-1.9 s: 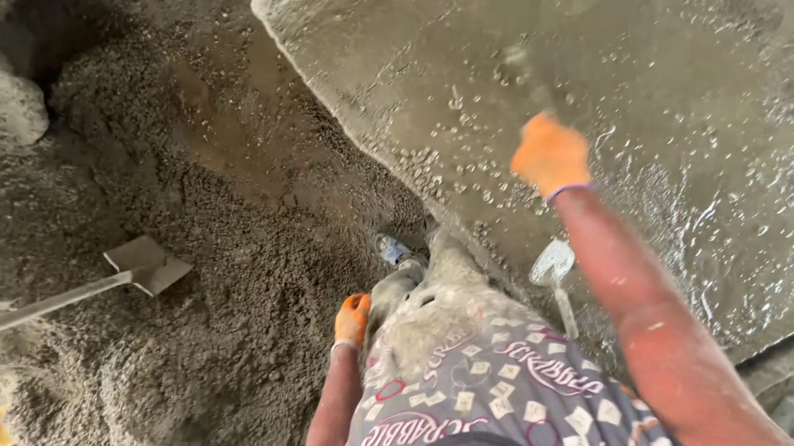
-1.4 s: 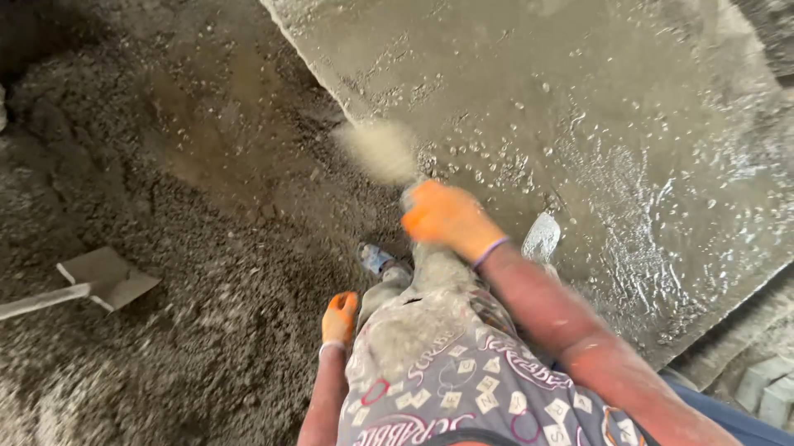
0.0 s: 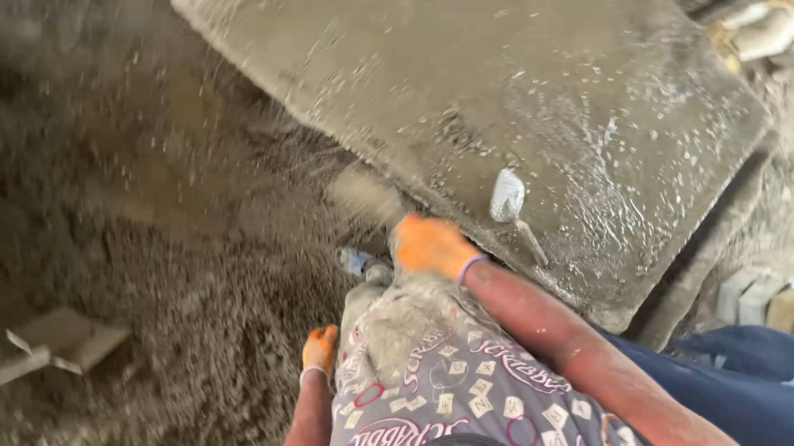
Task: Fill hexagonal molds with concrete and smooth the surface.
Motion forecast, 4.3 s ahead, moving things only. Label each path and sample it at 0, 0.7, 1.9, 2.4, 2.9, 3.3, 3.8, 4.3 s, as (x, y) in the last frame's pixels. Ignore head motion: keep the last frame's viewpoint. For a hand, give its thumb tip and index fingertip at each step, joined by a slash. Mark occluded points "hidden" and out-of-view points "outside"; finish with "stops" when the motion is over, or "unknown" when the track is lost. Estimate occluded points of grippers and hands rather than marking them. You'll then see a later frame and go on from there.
metal hand trowel: (370, 198) (395, 188) outside (389, 60) (439, 48) (274, 225) (315, 211) (263, 220)
left hand: (334, 317)/(327, 323) (333, 308)/(328, 308) (337, 304)/(333, 303) (346, 285)/(345, 282) (331, 309)/(329, 306) (333, 313)/(335, 315) (298, 323)/(301, 317) (293, 317)/(295, 310)
right hand: (404, 247)/(408, 236) (420, 243)/(421, 233) (578, 19)/outside (425, 130)/(427, 111) (445, 131)/(450, 122) (329, 277)/(336, 259) (341, 262)/(347, 230) (312, 268)/(315, 235)

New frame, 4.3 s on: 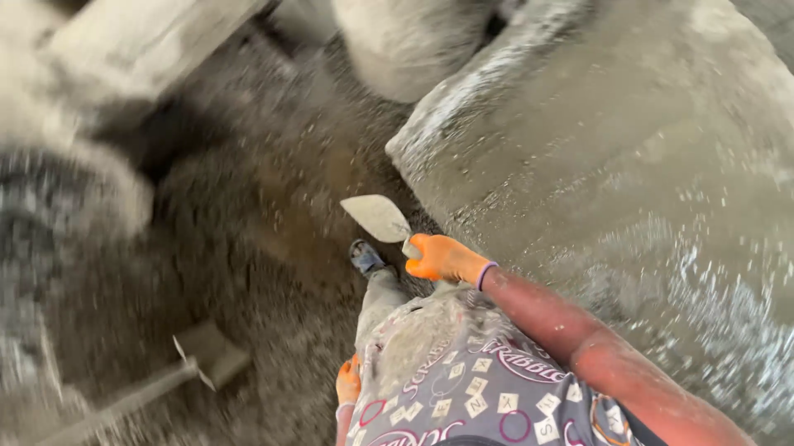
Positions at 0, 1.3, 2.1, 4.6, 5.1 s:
metal hand trowel: (381, 223) (644, 186) outside outside outside
left hand: (359, 355)/(361, 352) (413, 156)/(408, 151) (539, 56)/(535, 64) unknown
right hand: (412, 265)/(414, 246) (617, 228)/(610, 226) outside outside outside

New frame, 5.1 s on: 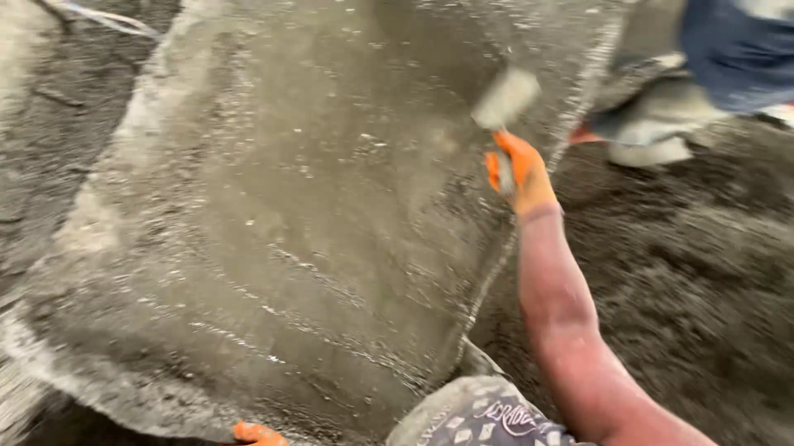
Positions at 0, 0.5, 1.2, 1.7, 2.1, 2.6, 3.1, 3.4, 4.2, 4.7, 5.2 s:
metal hand trowel: (505, 105) (598, 366) (548, 400) (547, 415) (572, 415) (599, 425) outside outside outside hidden hidden
right hand: (502, 130)/(495, 140) (594, 379)/(581, 385) (545, 420)/(540, 425) (542, 436)/(537, 445) (568, 434)/(562, 444) outside outside outside outside outside outside

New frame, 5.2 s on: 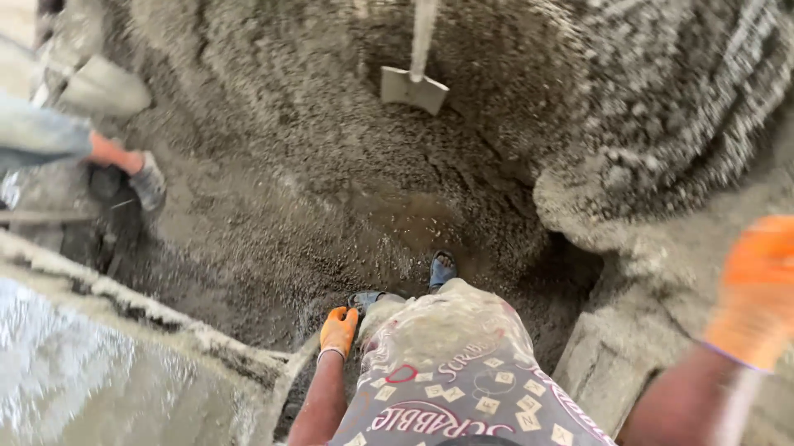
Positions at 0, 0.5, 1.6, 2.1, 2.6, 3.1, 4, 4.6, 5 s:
left hand: (353, 309)/(341, 308) (339, 329)/(327, 326) (335, 358)/(329, 355) (339, 382)/(336, 380) (328, 408)/(322, 404) (332, 404)/(324, 401) (347, 397)/(344, 395) (355, 373)/(351, 368) (374, 363)/(374, 363)
right hand: (669, 225)/(681, 225) (489, 306)/(492, 310) (494, 325)/(497, 324) (491, 315)/(497, 324) (451, 291)/(455, 288) (460, 298)/(463, 298) (468, 292)/(471, 287) (495, 283)/(498, 286) (476, 225)/(480, 219)

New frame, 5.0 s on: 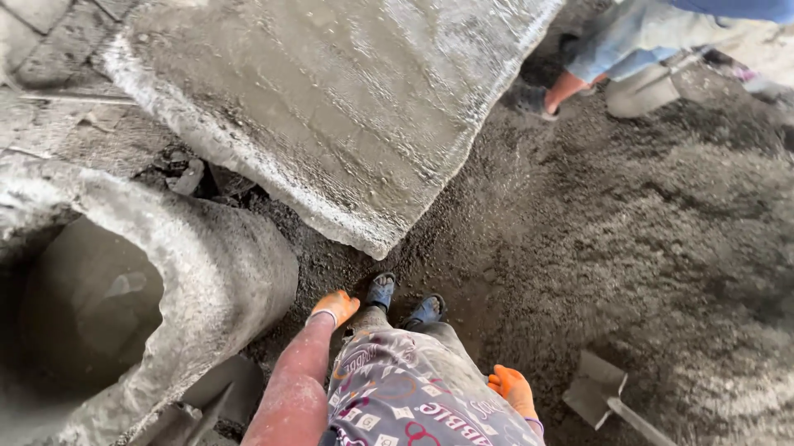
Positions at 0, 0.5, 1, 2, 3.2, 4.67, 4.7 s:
white hexagonal mold: hidden hidden hidden outside (232, 47) (275, 108) (276, 107)
white hexagonal mold: hidden hidden hidden hidden (423, 28) (439, 117) (439, 117)
left hand: (356, 300)/(346, 299) (364, 286)/(356, 288) (335, 265)/(329, 265) (347, 236)/(337, 226) (281, 83)/(279, 80) (328, 123)/(320, 117) (330, 123)/(322, 118)
right hand: (498, 364)/(497, 367) (486, 307)/(486, 311) (460, 294)/(459, 306) (452, 305)/(452, 316) (384, 67)/(401, 59) unknown

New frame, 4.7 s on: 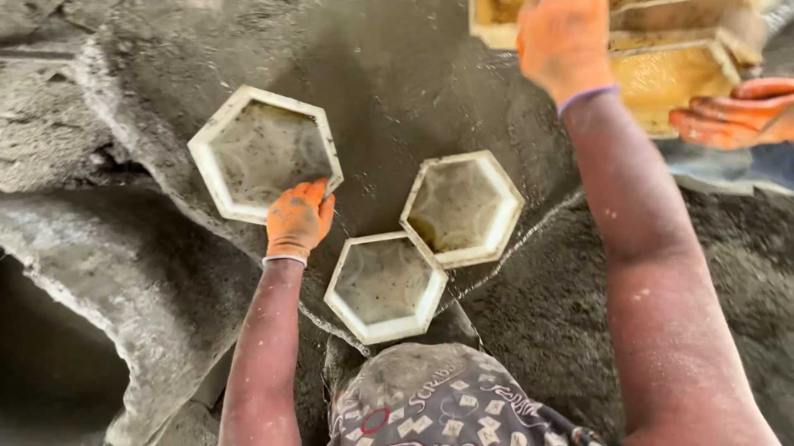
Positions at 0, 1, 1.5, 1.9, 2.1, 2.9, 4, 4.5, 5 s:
white hexagonal mold: (266, 155) (363, 188) (355, 226) (367, 210) (382, 198) (388, 170) (420, 181) (436, 185) (349, 205)
yellow hexagonal mold: (533, 17) (585, 183) (545, 184) (551, 161) stops
yellow hexagonal mold: hidden hidden hidden (399, 37) (177, 109) (178, 143) stops
white hexagonal mold: hidden hidden hidden hidden hidden outside outside (254, 154) (218, 180)
left hand: (329, 201)/(323, 185) (404, 244)/(393, 235) (390, 291)/(382, 277) (389, 275)/(382, 260) (394, 257)/(389, 245) (389, 218)/(386, 217) (417, 244)/(419, 244) (451, 255)/(447, 240) (218, 197)/(176, 196)
right hand: (528, 47)/(544, 57) (525, 223)/(534, 213) (497, 215)/(509, 202) (446, 85)/(457, 79) (339, 125)/(346, 118) outside outside (285, 182)/(272, 163) (310, 183)/(306, 156)

